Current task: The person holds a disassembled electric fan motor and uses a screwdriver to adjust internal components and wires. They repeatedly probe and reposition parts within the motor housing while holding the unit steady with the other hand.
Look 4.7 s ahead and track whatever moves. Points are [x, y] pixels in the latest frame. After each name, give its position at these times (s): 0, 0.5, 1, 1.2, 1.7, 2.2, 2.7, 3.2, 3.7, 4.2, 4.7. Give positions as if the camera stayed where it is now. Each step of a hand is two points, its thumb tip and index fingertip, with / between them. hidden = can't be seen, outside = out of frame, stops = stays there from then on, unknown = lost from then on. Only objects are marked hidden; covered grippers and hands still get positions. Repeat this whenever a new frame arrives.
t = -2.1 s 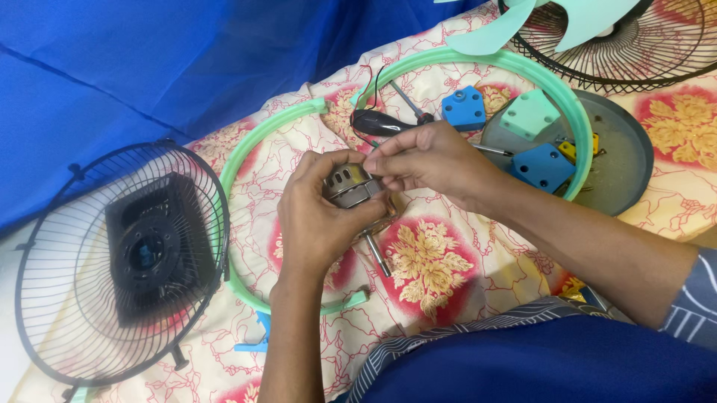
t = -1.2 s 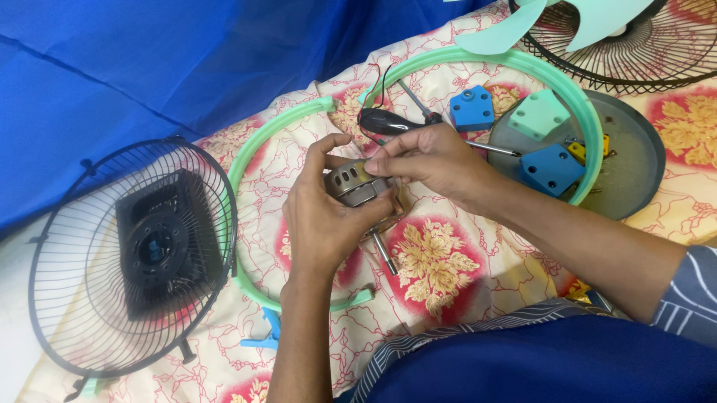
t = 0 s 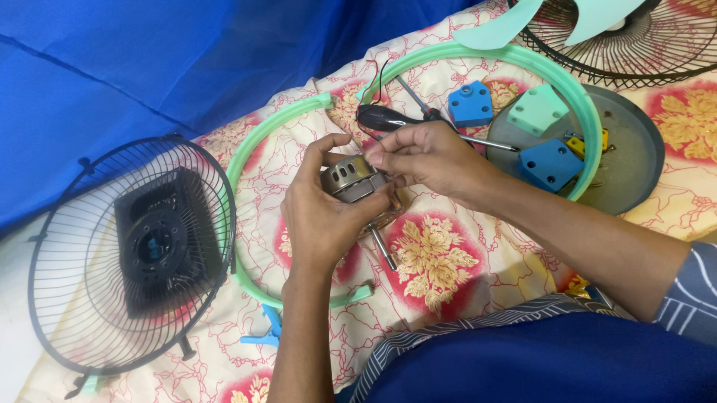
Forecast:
left hand: [389, 193]/[346, 140] [392, 195]/[350, 143] [391, 193]/[352, 142] [393, 194]/[351, 142] [391, 196]/[350, 144] [389, 196]/[361, 155] [390, 198]/[366, 158] [381, 215]/[370, 120] [380, 219]/[382, 124] [382, 218]/[381, 125] [388, 222]/[382, 133]
right hand: [377, 160]/[370, 159] [377, 161]/[372, 164] [375, 165]/[371, 165] [379, 162]/[370, 161] [380, 161]/[372, 163] [382, 155]/[370, 162] [403, 172]/[375, 166] [389, 178]/[380, 172] [391, 183]/[385, 179] [397, 166]/[387, 162] [398, 175]/[390, 172]

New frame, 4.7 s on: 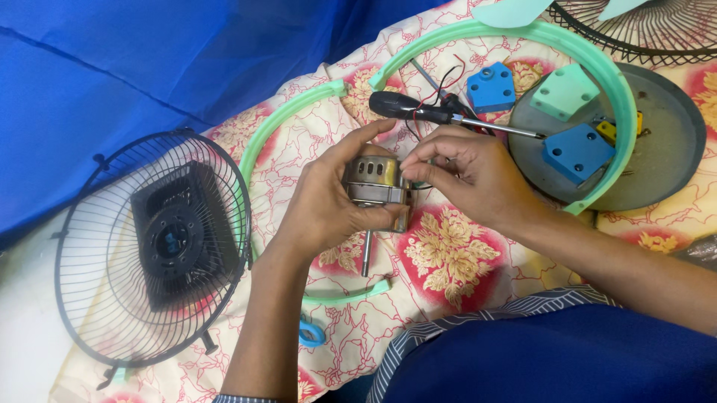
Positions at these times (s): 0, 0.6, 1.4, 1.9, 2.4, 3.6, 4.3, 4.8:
left hand: [402, 219]/[395, 125] [400, 220]/[392, 129] [399, 224]/[388, 129] [395, 225]/[386, 132] [398, 219]/[386, 130] [397, 219]/[387, 136] [400, 217]/[389, 149] [403, 215]/[392, 156]
right hand: [413, 169]/[405, 165] [409, 175]/[399, 176] [394, 177]/[394, 174] [400, 175]/[397, 171] [410, 174]/[399, 167] [404, 170]/[408, 161] [396, 175]/[399, 167] [395, 188]/[395, 182]

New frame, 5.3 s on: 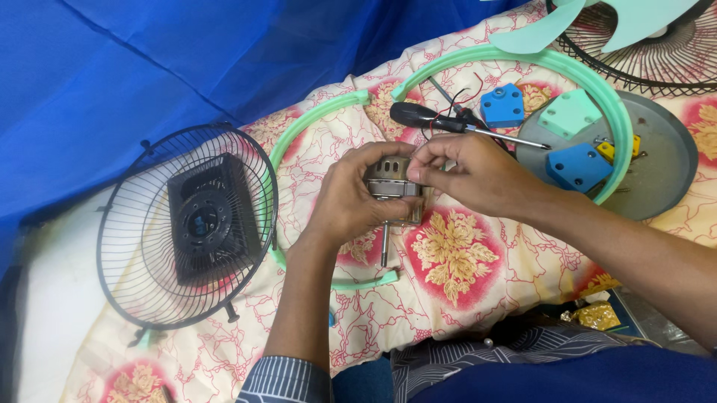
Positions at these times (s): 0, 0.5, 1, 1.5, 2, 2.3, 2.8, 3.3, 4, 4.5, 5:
left hand: [419, 209]/[412, 152] [419, 209]/[412, 154] [419, 209]/[414, 156] [420, 210]/[412, 157] [419, 209]/[413, 155] [418, 208]/[413, 154] [419, 209]/[414, 156] [419, 210]/[413, 156] [418, 211]/[411, 151] [411, 211]/[407, 163] [410, 208]/[412, 177]
right hand: [411, 180]/[410, 178] [420, 176]/[420, 172] [424, 176]/[423, 174] [425, 178]/[426, 174] [426, 168]/[432, 153] [429, 169]/[427, 152] [425, 175]/[435, 141] [427, 172]/[428, 146] [426, 166]/[433, 137] [422, 171]/[432, 144] [420, 175]/[428, 143]

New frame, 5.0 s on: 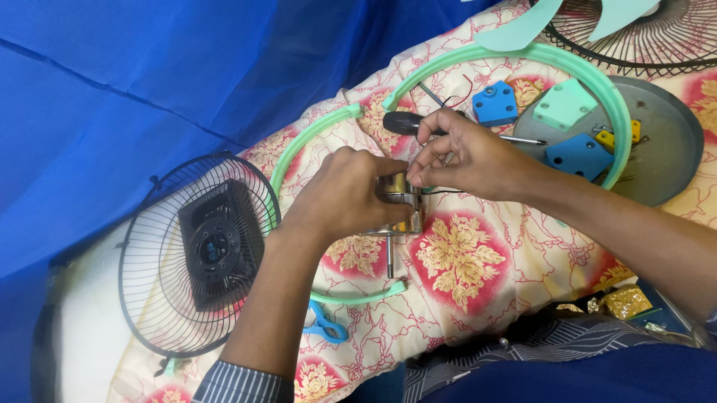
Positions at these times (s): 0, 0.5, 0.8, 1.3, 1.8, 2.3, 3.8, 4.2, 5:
left hand: [405, 215]/[405, 184] [409, 214]/[406, 178] [412, 210]/[407, 169] [413, 214]/[401, 167] [409, 211]/[392, 112] [411, 213]/[399, 121] [408, 214]/[409, 139] [409, 215]/[404, 143] [410, 220]/[407, 132]
right hand: [415, 180]/[420, 147] [410, 179]/[423, 139] [409, 175]/[411, 143] [419, 174]/[412, 156] [429, 173]/[412, 158] [426, 173]/[430, 150] [425, 166]/[412, 153] [431, 172]/[412, 147] [420, 178]/[421, 128]

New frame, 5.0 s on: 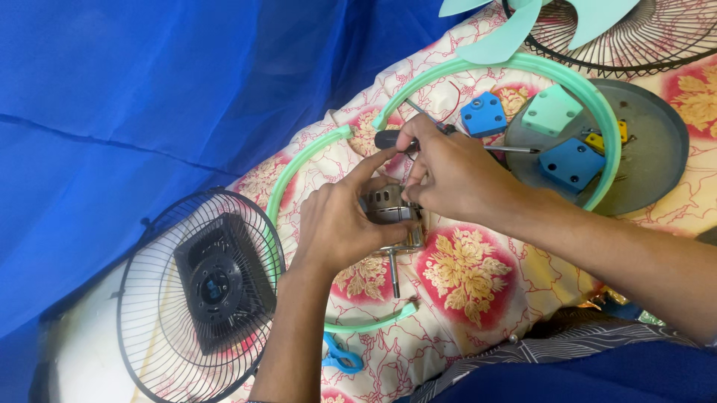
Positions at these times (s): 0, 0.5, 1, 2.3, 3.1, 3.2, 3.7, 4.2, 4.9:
left hand: [407, 236]/[394, 151] [414, 234]/[390, 156] [414, 239]/[395, 157] [412, 242]/[392, 165] [417, 241]/[387, 161] [417, 241]/[384, 162] [414, 241]/[386, 157] [414, 241]/[374, 157] [415, 239]/[375, 142]
right hand: [412, 194]/[407, 146] [415, 195]/[406, 168] [408, 201]/[408, 159] [417, 200]/[431, 168] [418, 209]/[407, 173] [412, 197]/[398, 168] [419, 200]/[408, 173] [413, 193]/[397, 162] [396, 203]/[398, 180]

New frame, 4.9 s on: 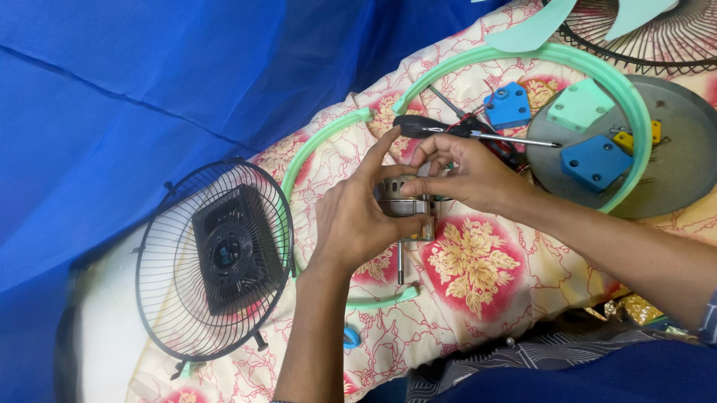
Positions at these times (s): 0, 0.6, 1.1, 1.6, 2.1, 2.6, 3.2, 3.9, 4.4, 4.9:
metal fan motor with shaft and wires: [406, 208] [405, 208] [404, 208] [403, 204] [394, 202] [392, 209] [382, 206] [391, 208] stops
large black-handled screwdriver: [463, 132] [463, 132] [463, 132] [463, 132] [464, 134] [452, 134] [469, 86] [501, 145] [481, 151] [482, 146]
left hand: [425, 230]/[393, 127] [427, 227]/[395, 134] [425, 229]/[398, 139] [425, 220]/[405, 154] [412, 200]/[391, 170] [411, 207]/[400, 174] [377, 174]/[359, 177] [355, 179]/[361, 180] [353, 181]/[360, 184] [356, 186]/[360, 183]
right hand: [410, 192]/[414, 168] [421, 188]/[413, 171] [419, 190]/[413, 171] [426, 164]/[422, 161] [520, 153]/[520, 137] [456, 138]/[436, 126] [478, 84]/[510, 14] [504, 132]/[499, 130] [480, 138]/[480, 138] [479, 128]/[489, 135]

